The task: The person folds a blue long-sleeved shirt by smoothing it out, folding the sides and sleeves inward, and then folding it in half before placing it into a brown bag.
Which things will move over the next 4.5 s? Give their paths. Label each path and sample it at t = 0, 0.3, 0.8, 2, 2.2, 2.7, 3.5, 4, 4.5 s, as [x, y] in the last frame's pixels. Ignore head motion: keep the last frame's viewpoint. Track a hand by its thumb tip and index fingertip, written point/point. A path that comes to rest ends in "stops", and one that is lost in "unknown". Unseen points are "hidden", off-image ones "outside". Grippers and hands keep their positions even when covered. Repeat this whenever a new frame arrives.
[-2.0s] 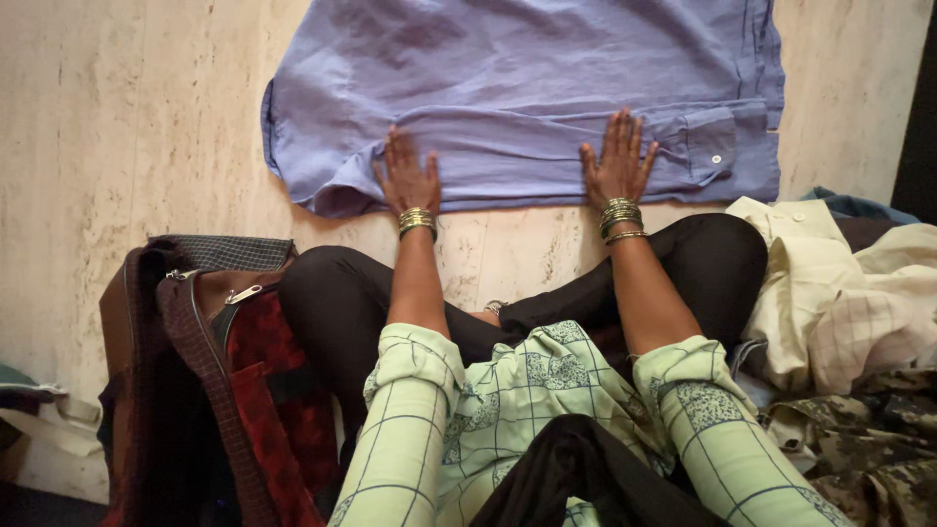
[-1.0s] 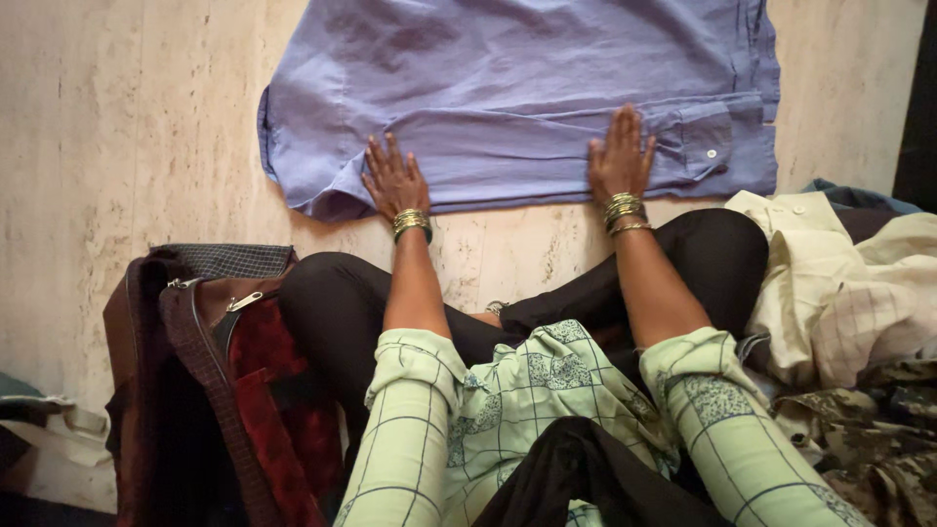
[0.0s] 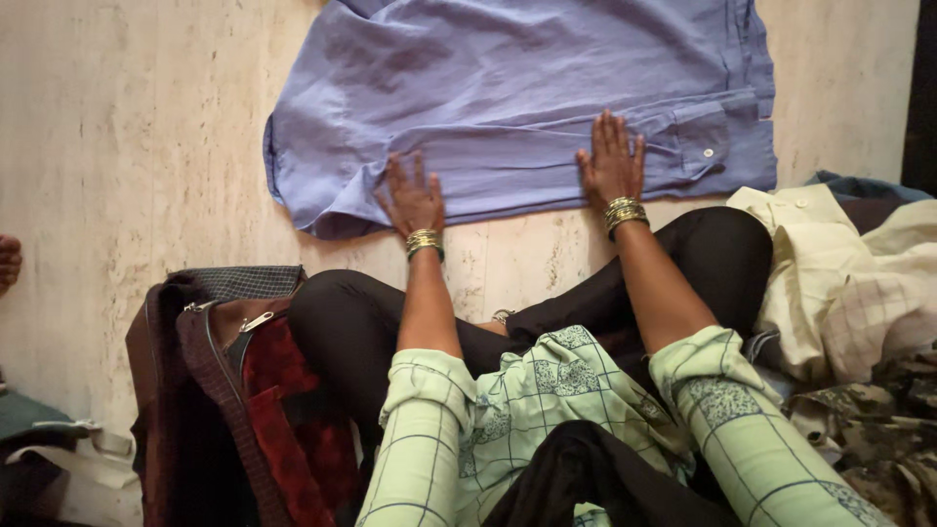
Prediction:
blue long-sleeved shirt: [524, 105] [536, 116] [528, 112] [530, 114] [527, 116] [527, 126] [532, 122] [537, 113] [540, 111]
left hand: [438, 178]/[420, 154] [471, 176]/[437, 152] [492, 186]/[476, 154] [421, 179]/[401, 157] [404, 182]/[378, 166] [396, 195]/[367, 186] [483, 158]/[465, 128] [417, 123]/[394, 111] outside
right hand: [576, 153]/[595, 118] [578, 156]/[605, 120] [548, 174]/[567, 134] [594, 148]/[626, 122] [612, 145]/[648, 120] [618, 163]/[652, 133] [536, 155]/[543, 116] [645, 77]/[678, 50] outside

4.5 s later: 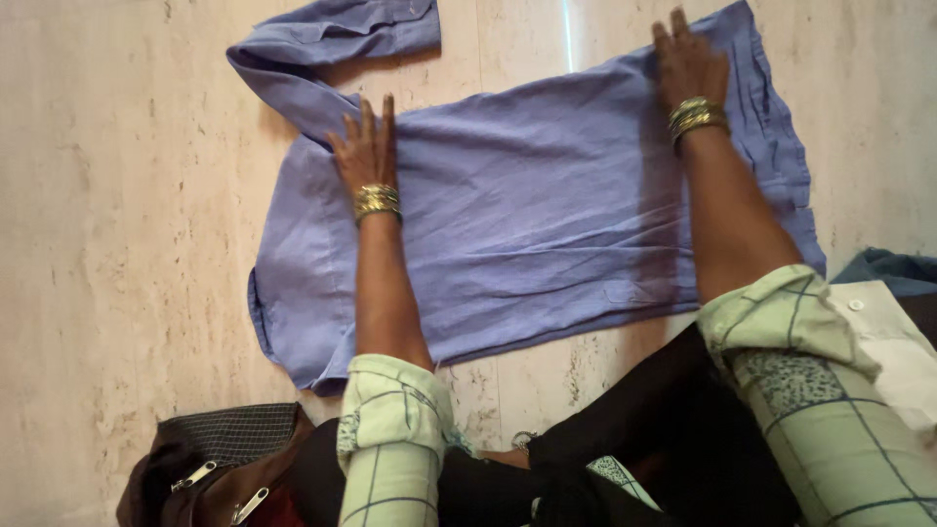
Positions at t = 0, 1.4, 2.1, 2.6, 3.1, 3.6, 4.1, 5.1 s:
blue long-sleeved shirt: [527, 212] [521, 239] [511, 240] [508, 239] stops
left hand: [376, 131]/[380, 97] [379, 281]/[379, 274] [482, 228]/[478, 199] [468, 235]/[453, 208] [433, 239]/[409, 222] [470, 245]/[454, 219] [454, 243]/[436, 221] [515, 246]/[504, 215]
right hand: [670, 55]/[660, 30] [740, 184]/[744, 187] [491, 222]/[490, 192] [526, 219]/[535, 182] [586, 195]/[612, 163] [552, 214]/[563, 182] [580, 200]/[598, 171] [519, 234]/[522, 199]

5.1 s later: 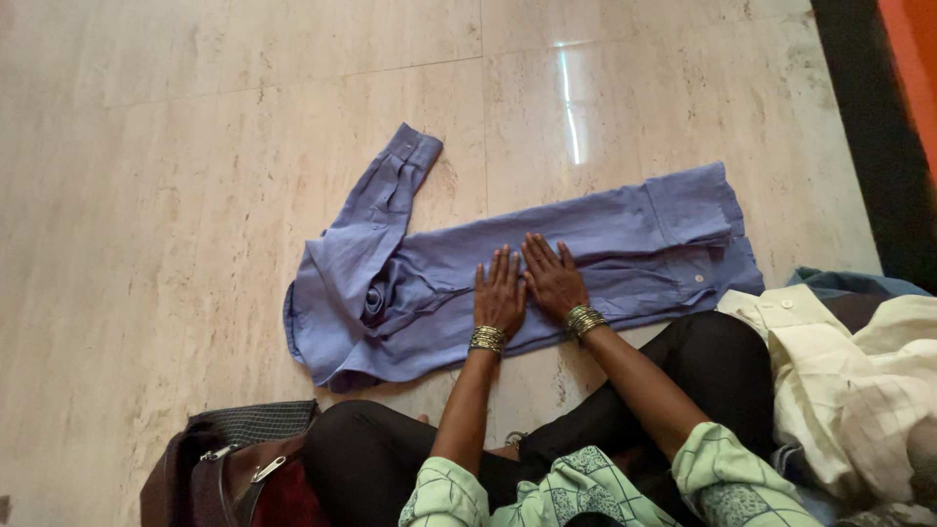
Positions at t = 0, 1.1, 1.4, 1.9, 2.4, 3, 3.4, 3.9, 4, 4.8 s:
blue long-sleeved shirt: [512, 274] [517, 274] [511, 275] [517, 272] [521, 276] [515, 277] [502, 282] [497, 277] [497, 277] [482, 271]
left hand: [523, 281]/[513, 253] [507, 262]/[494, 232] [450, 265]/[432, 242] [451, 265]/[429, 244] [504, 280]/[492, 252] [501, 281]/[490, 253] [450, 277]/[426, 258] [449, 301]/[420, 284] [449, 304]/[418, 286] [436, 303]/[408, 285]
right hand: [527, 271]/[529, 238] [534, 251]/[544, 215] [574, 226]/[594, 198] [599, 212]/[629, 187] [606, 211]/[628, 186] [537, 252]/[554, 215] [511, 284]/[512, 251] [512, 281]/[514, 248] [512, 280]/[514, 248] [434, 156]/[453, 146]

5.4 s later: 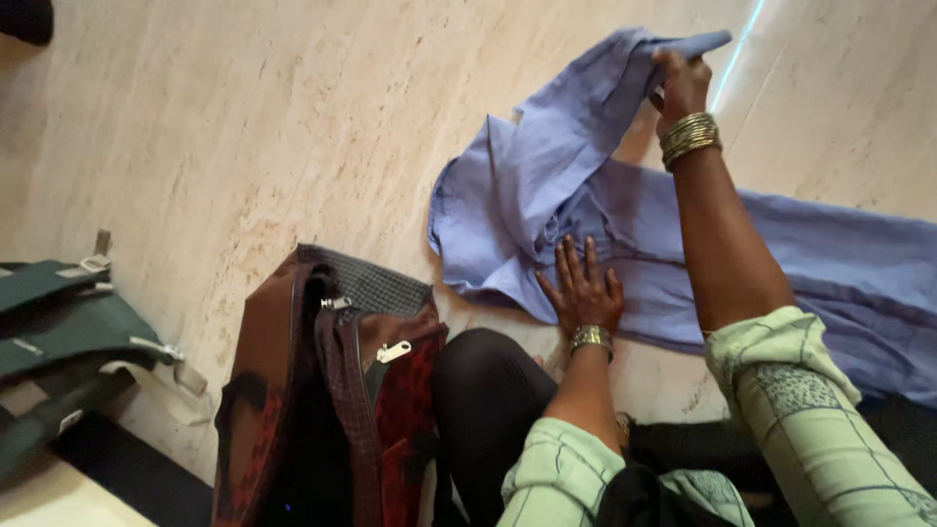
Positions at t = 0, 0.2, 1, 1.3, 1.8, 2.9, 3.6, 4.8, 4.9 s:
blue long-sleeved shirt: [659, 256] [673, 263] [728, 269] [725, 269] [729, 275] [724, 281] [718, 282] [693, 264] [688, 261]
left hand: [608, 271]/[587, 238] [606, 271]/[584, 236] [617, 287]/[589, 272] [612, 290]/[594, 278] [603, 288]/[613, 283] [670, 278]/[653, 237] [681, 274]/[664, 234] [635, 250]/[627, 214] [631, 246]/[624, 211]
right hand: [661, 56]/[665, 57] [729, 31]/[717, 30] outside outside outside [728, 296]/[763, 253] [766, 287]/[805, 254] [817, 278]/[863, 244] [816, 279]/[855, 242]

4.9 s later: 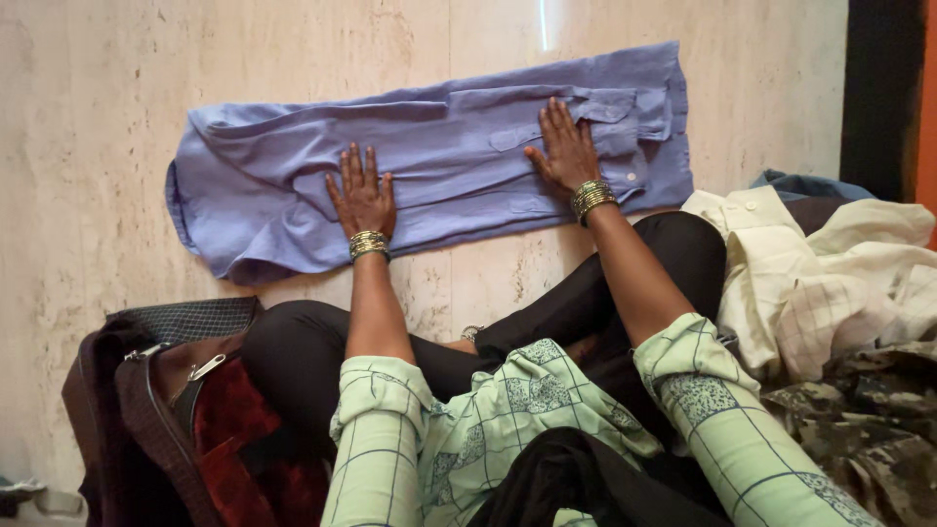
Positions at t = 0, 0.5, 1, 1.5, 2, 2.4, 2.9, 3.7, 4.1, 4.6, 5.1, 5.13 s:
blue long-sleeved shirt: [436, 168] [436, 164] [438, 171] [438, 172] [386, 168] [374, 167] [377, 174] [396, 175] [387, 180] [386, 180] [462, 161] [460, 161]
left hand: [387, 174]/[368, 145] [399, 169]/[375, 144] [530, 213]/[510, 176] [529, 206]/[513, 174] [444, 186]/[472, 171] [472, 174]/[466, 171] [507, 181]/[484, 150] [463, 195]/[501, 180] [455, 215]/[487, 200] [455, 207]/[482, 193] stops
right hand: [527, 146]/[547, 106] [604, 97]/[606, 90] [622, 123]/[688, 122] [617, 116]/[655, 91] [468, 162]/[496, 116] [544, 134]/[567, 123] [533, 171]/[552, 144] [460, 185]/[482, 133] [413, 198]/[427, 146] [492, 161]/[506, 142] [561, 149]/[596, 136] [559, 148]/[598, 134]

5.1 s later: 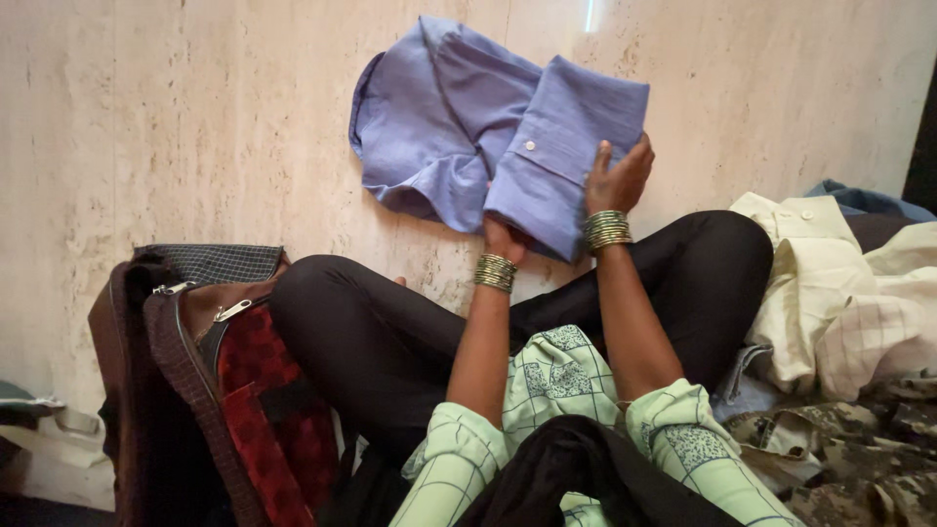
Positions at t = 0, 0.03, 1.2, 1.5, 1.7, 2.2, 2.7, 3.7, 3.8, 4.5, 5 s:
blue long-sleeved shirt: [495, 139] [493, 139] [479, 146] [476, 149] [474, 156] [478, 161] [477, 162] [482, 164] [484, 164] [505, 166] [519, 165]
left hand: [492, 190]/[516, 184] [486, 189]/[509, 182] [551, 196]/[507, 145] [552, 203]/[504, 147] [550, 208]/[502, 151] [539, 203]/[502, 155] [549, 207]/[501, 154] [530, 197]/[504, 156] [527, 194]/[506, 156] [485, 196]/[512, 184] [481, 190]/[500, 177]
right hand: [603, 142]/[642, 133] [601, 141]/[644, 131] [505, 155]/[506, 116] [498, 114]/[505, 70] [499, 111]/[507, 71] [511, 164]/[521, 129] [520, 112]/[541, 71] [575, 183]/[620, 176] [574, 192]/[598, 186] [448, 176]/[479, 138] [484, 160]/[493, 130]

